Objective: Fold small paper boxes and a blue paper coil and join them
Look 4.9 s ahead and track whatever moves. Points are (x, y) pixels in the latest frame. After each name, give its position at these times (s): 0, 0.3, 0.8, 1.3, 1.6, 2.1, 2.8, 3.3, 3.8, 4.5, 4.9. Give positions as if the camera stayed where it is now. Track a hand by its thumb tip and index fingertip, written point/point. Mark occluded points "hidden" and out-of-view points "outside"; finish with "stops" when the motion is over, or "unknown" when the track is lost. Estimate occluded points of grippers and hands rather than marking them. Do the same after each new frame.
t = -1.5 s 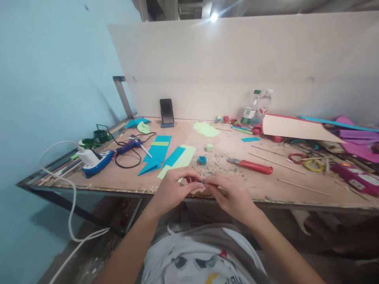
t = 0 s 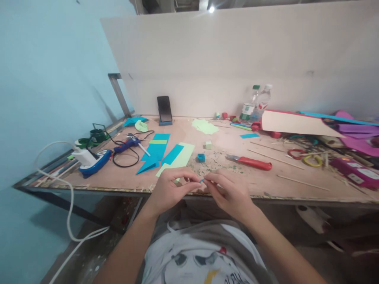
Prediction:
right hand: (207, 180)/(203, 182) (208, 181)/(204, 184) (207, 182)/(203, 184) (205, 185)/(200, 186) (206, 186)/(200, 190) (206, 186)/(201, 190) (205, 187)/(200, 191) (204, 190)/(200, 192) (207, 186)/(202, 192) (206, 190)/(203, 194) (204, 189)/(201, 191)

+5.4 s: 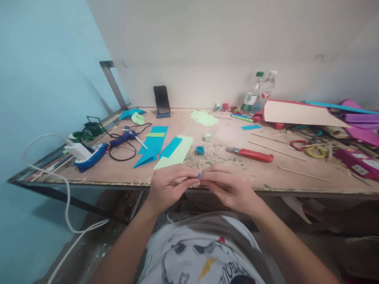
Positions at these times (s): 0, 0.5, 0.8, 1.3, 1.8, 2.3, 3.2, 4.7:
small blue paper coil: (199, 176) (200, 178) (201, 180) (200, 179) (201, 179) (202, 183) stops
left hand: (199, 178)/(199, 180) (200, 179)/(200, 182) (200, 181)/(199, 183) (199, 182)/(197, 184) (198, 183)/(198, 184) (200, 184)/(200, 182) (200, 183)/(199, 182) (201, 186)/(199, 185)

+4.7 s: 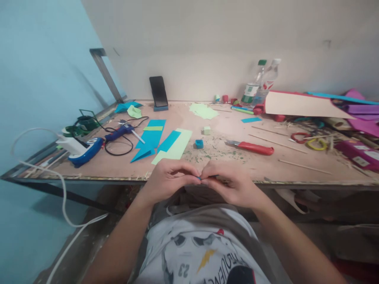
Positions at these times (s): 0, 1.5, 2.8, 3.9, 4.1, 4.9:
right hand: (203, 180)/(200, 185) (203, 173)/(200, 174) (204, 173)/(201, 175) (205, 175)/(200, 179) stops

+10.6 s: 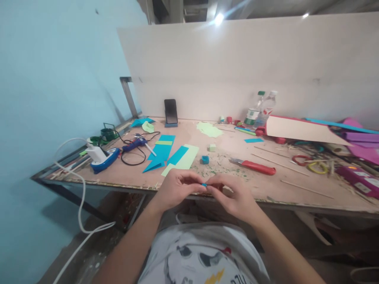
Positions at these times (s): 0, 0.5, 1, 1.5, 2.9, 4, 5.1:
small blue paper coil: (205, 185) (205, 185) (205, 186) (206, 188) (206, 184) (197, 149) (200, 148)
small light green paper box: (213, 148) (213, 148) (213, 148) (213, 148) (213, 148) (214, 144) (209, 141)
left hand: (206, 189)/(204, 187) (207, 189)/(205, 186) (208, 189)/(204, 187) (206, 191)/(205, 188) (209, 190)/(200, 185) (200, 145)/(198, 141) (210, 140)/(203, 141)
right hand: (208, 186)/(205, 190) (210, 185)/(207, 188) (210, 188)/(209, 193) (206, 189)/(208, 193) (210, 189)/(207, 185) (212, 150)/(210, 144) (209, 142)/(212, 139)

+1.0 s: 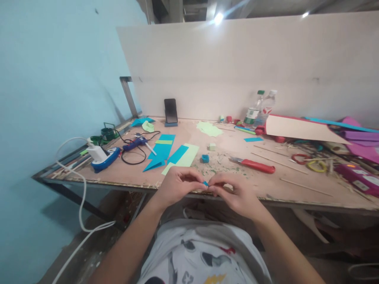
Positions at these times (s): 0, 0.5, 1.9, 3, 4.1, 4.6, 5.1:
small blue paper coil: (205, 184) (206, 186) (206, 182) (197, 148) (199, 147) (207, 148) (207, 158)
small light green paper box: (212, 147) (212, 147) (212, 147) (214, 143) (208, 140) (209, 140) (212, 139)
left hand: (208, 187)/(204, 185) (206, 189)/(205, 186) (209, 188)/(200, 183) (200, 144)/(198, 140) (209, 139)/(203, 140) (207, 150)/(202, 146) (210, 156)/(208, 154)
right hand: (210, 186)/(209, 191) (206, 187)/(208, 191) (210, 187)/(207, 183) (211, 149)/(210, 144) (209, 141)/(211, 138) (210, 142)/(210, 138) (212, 140)/(213, 137)

